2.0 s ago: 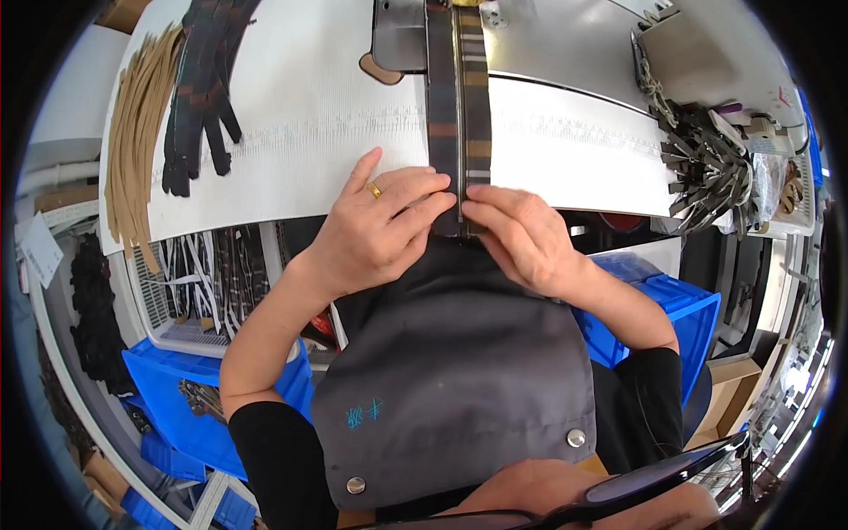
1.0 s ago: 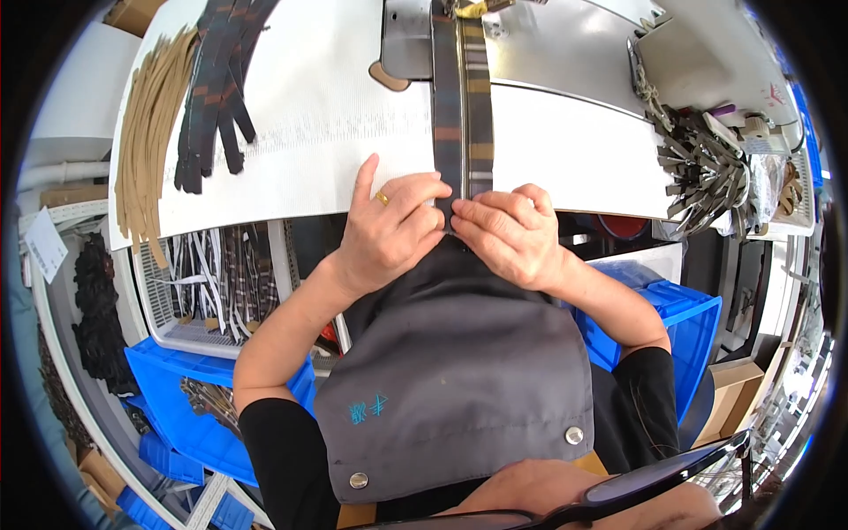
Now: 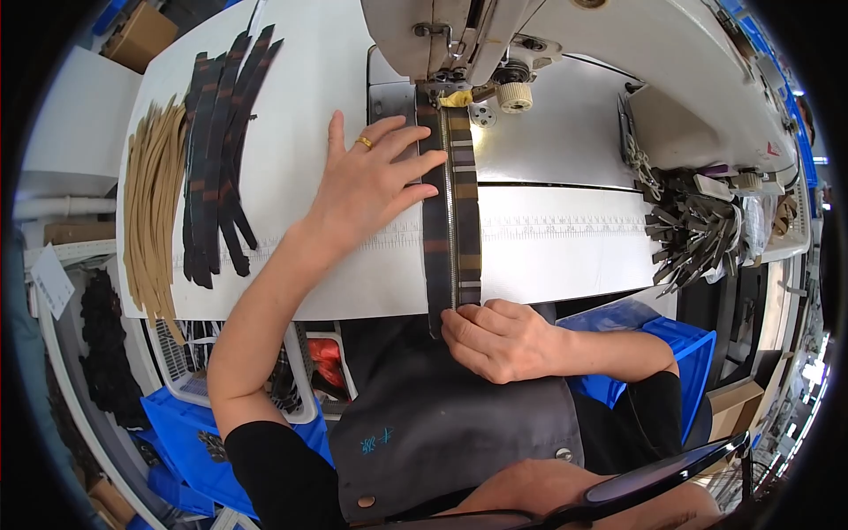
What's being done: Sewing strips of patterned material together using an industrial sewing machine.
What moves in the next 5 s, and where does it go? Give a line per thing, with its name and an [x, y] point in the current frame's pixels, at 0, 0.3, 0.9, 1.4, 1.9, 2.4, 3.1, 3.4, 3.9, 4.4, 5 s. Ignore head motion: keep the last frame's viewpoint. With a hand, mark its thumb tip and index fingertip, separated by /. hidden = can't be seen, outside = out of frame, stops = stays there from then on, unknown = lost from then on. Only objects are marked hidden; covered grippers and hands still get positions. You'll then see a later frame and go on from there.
zipper panel with plaid strips and tan backing: [452, 212] [450, 212] [448, 213] [450, 214] [454, 211] [455, 207] [449, 157] [448, 137] [447, 125] [434, 118] [431, 102]
left hand: [427, 192]/[430, 154] [422, 185]/[432, 157] [409, 150]/[434, 135] [444, 191]/[457, 136] [431, 168]/[428, 132] [420, 160]/[426, 132] [427, 163]/[426, 131] [429, 168]/[423, 133] [422, 163]/[423, 135] [417, 154]/[422, 128] [415, 145]/[418, 112]
right hand: [468, 342]/[456, 326] [465, 343]/[456, 329] [462, 337]/[457, 328] [466, 340]/[458, 329] [474, 341]/[464, 327] [474, 331]/[461, 316] [465, 278]/[453, 263] [465, 245]/[453, 232] [461, 199]/[446, 180] [468, 169]/[446, 150] [471, 141]/[453, 117]

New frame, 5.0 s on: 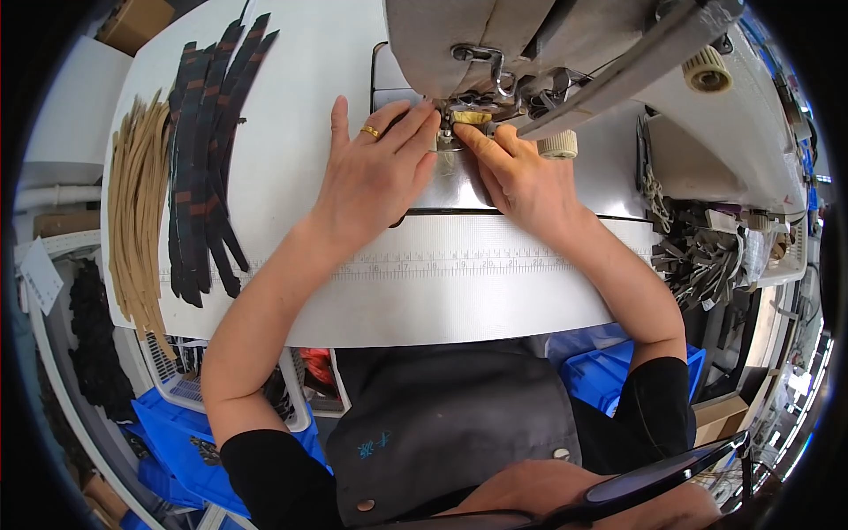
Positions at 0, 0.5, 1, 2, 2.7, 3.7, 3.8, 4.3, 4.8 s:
zipper panel with plaid strips and tan backing: [444, 114] [376, 90] [290, 70] [301, 389] [369, 363] [269, 470] [263, 464] [272, 476] hidden
tan fabric strip: hidden hidden hidden hidden hidden hidden hidden [180, 255] [380, 237]
left hand: [423, 160]/[428, 124] outside [245, 20]/[267, 9] [283, 393]/[310, 402] [360, 374]/[388, 393] [239, 469]/[246, 473] [236, 462]/[236, 467] [259, 366]/[255, 358] [279, 299]/[270, 295]
right hand: [484, 160]/[467, 133] [509, 176]/[494, 157] [516, 172]/[511, 165] [295, 328]/[287, 310] [383, 323]/[378, 311] [359, 252]/[355, 249] [332, 251]/[320, 250] [176, 230]/[176, 221] [448, 267]/[418, 265]

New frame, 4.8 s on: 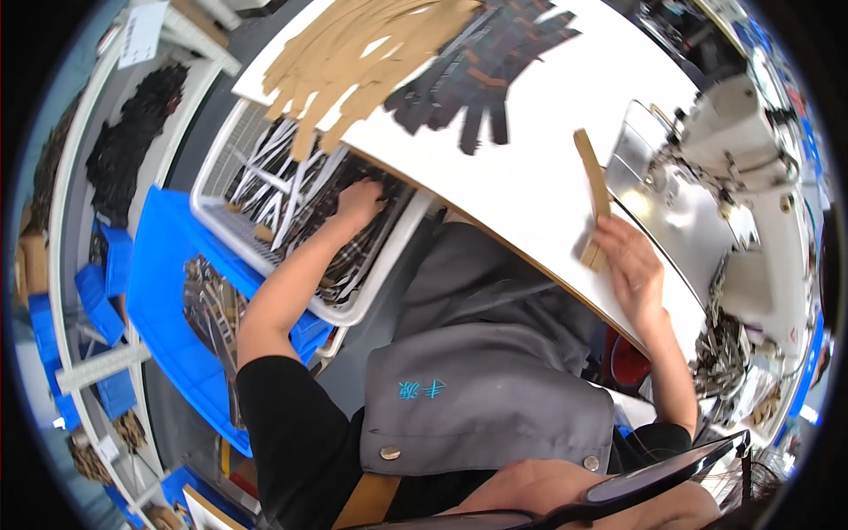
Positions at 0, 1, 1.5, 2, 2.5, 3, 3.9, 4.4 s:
tan fabric strip: [598, 199] [603, 216] [576, 223] [629, 233] [629, 233] [629, 233] [612, 237] [609, 234]
brown plaid fabric strip: [371, 219] [544, 159] [555, 157] stops
olive green zipper: hidden hidden hidden [693, 332] [638, 294] [646, 288] [643, 264] [633, 249]
left hand: [383, 205]/[376, 196] [575, 130]/[594, 103] [585, 197]/[599, 179] [657, 300]/[657, 301] [605, 335]/[604, 341] [605, 242]/[622, 223] [619, 204]/[637, 179] [615, 195]/[633, 177]
right hand: [608, 251]/[598, 235] [573, 284]/[598, 240] [723, 384]/[734, 368] [672, 349]/[685, 336] [639, 292]/[653, 267] [651, 281]/[663, 253] [655, 252]/[664, 239] [654, 224]/[660, 215]

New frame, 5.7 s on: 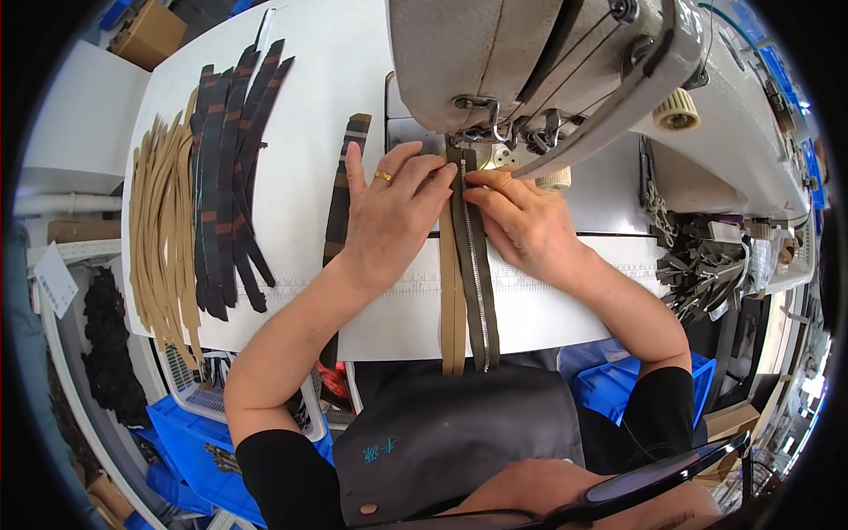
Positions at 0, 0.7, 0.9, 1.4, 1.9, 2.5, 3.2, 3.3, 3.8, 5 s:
brown plaid fabric strip: [335, 236] [379, 338] [379, 336] [419, 275] [432, 267] [450, 268] stops
left hand: [440, 195]/[446, 173] [366, 354]/[383, 309] [370, 343]/[381, 292] [403, 219]/[426, 188] [427, 221]/[431, 179] [429, 205]/[451, 180] [430, 199]/[449, 174] [429, 199]/[450, 173] [434, 201]/[455, 169] [462, 207]/[457, 172]
right hand: [484, 213]/[475, 192] [465, 214]/[463, 182] [463, 214]/[461, 182] [463, 218]/[459, 183] [462, 222]/[463, 185] [467, 223]/[475, 201] unknown

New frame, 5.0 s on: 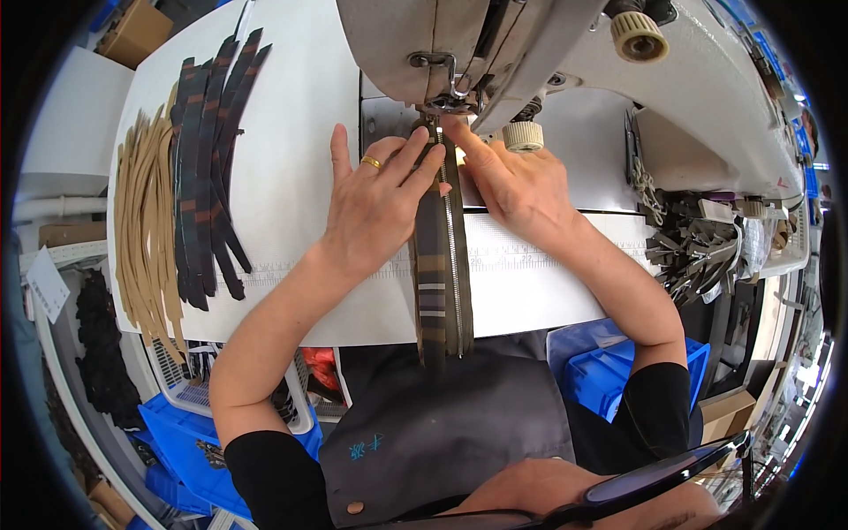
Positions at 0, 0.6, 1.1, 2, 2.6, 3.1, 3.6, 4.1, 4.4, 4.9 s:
brown plaid fabric strip: [431, 245] [439, 245] [419, 235] [416, 254] [430, 250] [429, 257] [429, 258] [428, 254] stops
olive green zipper: [454, 241] [462, 238] [462, 232] [447, 250] [450, 251] [449, 257] [449, 257] [448, 252] [447, 251] [448, 246]
left hand: [441, 186]/[435, 151] [445, 181]/[440, 140] [428, 336]/[431, 318] [404, 344]/[416, 332] [418, 343]/[438, 328] [410, 350]/[418, 339] [434, 341]/[449, 347] [424, 339]/[447, 340] [419, 338]/[444, 341] [436, 346]/[449, 351]
right hand: [470, 163]/[453, 120] [477, 156]/[466, 136] [494, 340]/[482, 331] [455, 361]/[449, 353] [456, 359]/[446, 351] [474, 329]/[443, 317] [472, 333]/[444, 318] [460, 338]/[439, 323] [469, 332]/[438, 323] [469, 336]/[437, 323]

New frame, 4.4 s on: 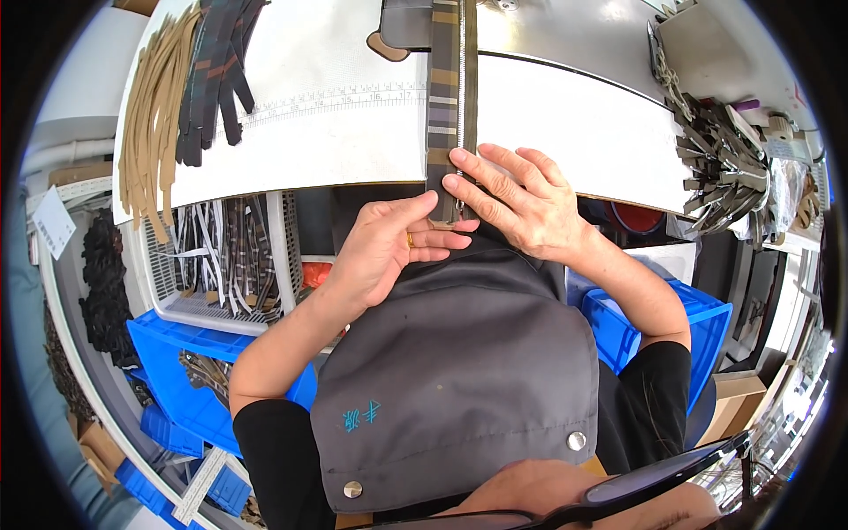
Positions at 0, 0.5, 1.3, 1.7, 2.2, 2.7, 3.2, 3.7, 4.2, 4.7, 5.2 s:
brown plaid fabric strip: [443, 95] [443, 91] [445, 93] [446, 93] [447, 94] [448, 99] [444, 87] [450, 88] [452, 76] [451, 34] [450, 6]
olive green zipper: [465, 95] [466, 90] [468, 93] [469, 93] [470, 94] [469, 100] [466, 89] [470, 89] [471, 78] [470, 35] [467, 9]
left hand: [427, 191]/[456, 207] [446, 204]/[461, 220] [441, 209]/[458, 222] [447, 213]/[459, 227] [444, 211]/[462, 223] [449, 215]/[457, 237] [447, 130]/[443, 107] [439, 54]/[440, 22] [439, 51]/[449, 21] [446, 59]/[448, 16] [439, 50]/[447, 12]
right hand: [485, 200]/[450, 170] [485, 204]/[450, 172] [483, 206]/[452, 173] [480, 218]/[461, 193] [487, 215]/[485, 206] [475, 230]/[472, 209] [469, 226]/[469, 209] [474, 236]/[471, 220] [478, 206]/[476, 191] [484, 151]/[473, 129] [472, 88]/[470, 77]

